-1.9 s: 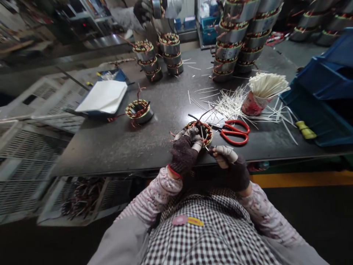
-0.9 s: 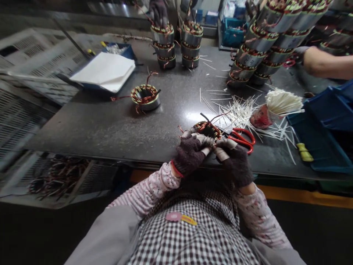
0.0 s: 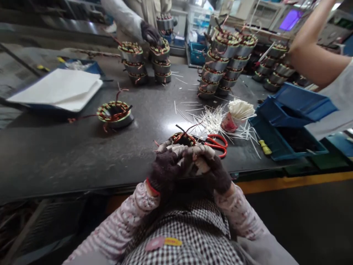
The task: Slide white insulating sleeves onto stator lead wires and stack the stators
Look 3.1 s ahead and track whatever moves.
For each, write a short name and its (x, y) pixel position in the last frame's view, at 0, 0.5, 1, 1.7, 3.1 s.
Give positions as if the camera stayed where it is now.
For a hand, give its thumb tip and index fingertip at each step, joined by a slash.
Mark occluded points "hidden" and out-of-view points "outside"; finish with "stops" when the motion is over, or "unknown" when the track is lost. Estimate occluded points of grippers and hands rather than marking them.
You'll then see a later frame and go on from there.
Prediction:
copper-wound stator: (182, 144) (185, 148) (189, 146) (188, 148) (188, 144)
left hand: (188, 158)/(192, 155) (193, 163)/(194, 161) (195, 159)/(195, 150) (187, 157)/(190, 152) (185, 150)/(188, 140)
right hand: (194, 160)/(191, 160) (200, 134)/(199, 135) (249, 117)/(250, 119) (224, 151)/(221, 140) (194, 173)/(185, 167)

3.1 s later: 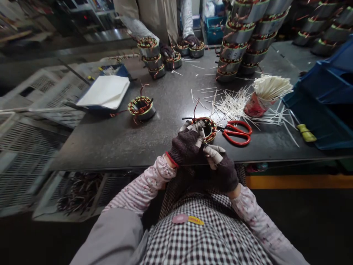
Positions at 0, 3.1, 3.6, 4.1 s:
red-handled scissors: (232, 131) (240, 150) (239, 143) (239, 148)
white insulating sleeve: (204, 136) (211, 139) (211, 139) hidden
left hand: (201, 137)/(204, 126) (201, 149)/(198, 136) (201, 149)/(198, 134) (210, 161)/(204, 140)
right hand: (210, 158)/(201, 153) (232, 148)/(234, 149) (233, 145)/(233, 136) (235, 144)/(235, 143)

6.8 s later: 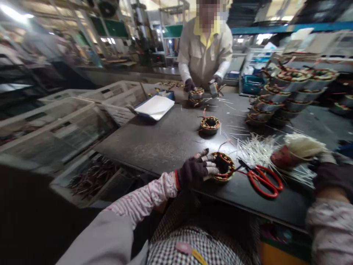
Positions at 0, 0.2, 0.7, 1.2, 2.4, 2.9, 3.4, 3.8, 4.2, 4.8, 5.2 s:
copper-wound stator: (221, 167) (220, 165) (222, 165) (221, 167) (222, 161) (225, 167) (225, 168) (227, 166) (225, 166) (224, 164) (229, 165)
white insulating sleeve: hidden hidden hidden hidden (241, 157) (238, 162) (236, 166) (236, 159) hidden hidden hidden
left hand: (212, 175)/(217, 175) (215, 178)/(216, 174) (219, 177)/(220, 176) (218, 172)/(219, 168) (220, 177)/(224, 171) (220, 184)/(222, 171) (210, 175)/(216, 174) (215, 175)/(224, 182) (216, 166)/(219, 160) (213, 154)/(213, 147) (219, 170)/(223, 170)
right hand: (312, 151)/(317, 153) (313, 149)/(314, 148) (350, 164)/(346, 162) unknown

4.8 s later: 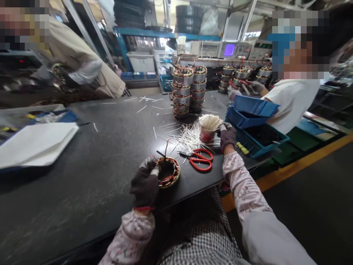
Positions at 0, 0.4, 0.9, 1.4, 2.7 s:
left hand: (155, 166)/(154, 159) (165, 180)/(169, 177) (169, 181)/(169, 182) (171, 182)/(168, 171) unknown
right hand: (219, 122)/(220, 124) (218, 122)/(219, 124) (215, 160)/(215, 156) unknown

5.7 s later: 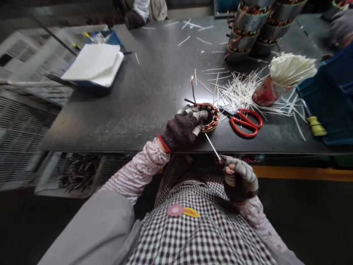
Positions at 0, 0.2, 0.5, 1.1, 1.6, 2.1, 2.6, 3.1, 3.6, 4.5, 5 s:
red-handled scissors: (240, 121) (240, 121) (240, 121) (240, 121) (240, 121) (240, 121) (240, 121) (240, 121) (238, 119) (244, 133) (248, 142)
white insulating sleeve: (213, 147) (214, 148) (216, 149) (207, 135) (205, 131) (211, 128) (214, 133) (216, 139) (216, 139) (216, 139) hidden
left hand: (201, 125)/(206, 115) (200, 125)/(204, 113) (200, 126)/(202, 113) (200, 126)/(203, 116) (199, 125)/(203, 122) (207, 129)/(209, 127) (208, 130)/(213, 126) (208, 135)/(210, 133) (211, 131)/(209, 130) (200, 139)/(194, 124) (203, 139)/(192, 124)

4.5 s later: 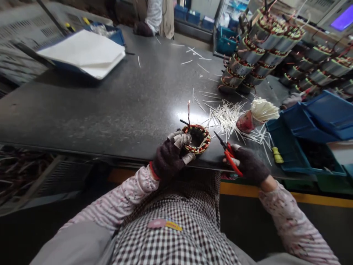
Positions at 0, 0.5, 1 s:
red-handled scissors: (229, 153) (231, 162) (238, 159)
left hand: (190, 153)/(188, 138) (193, 153)/(187, 138) (187, 148)/(183, 128)
right hand: (221, 156)/(225, 149) (226, 164)/(227, 151) (234, 159)/(234, 152)

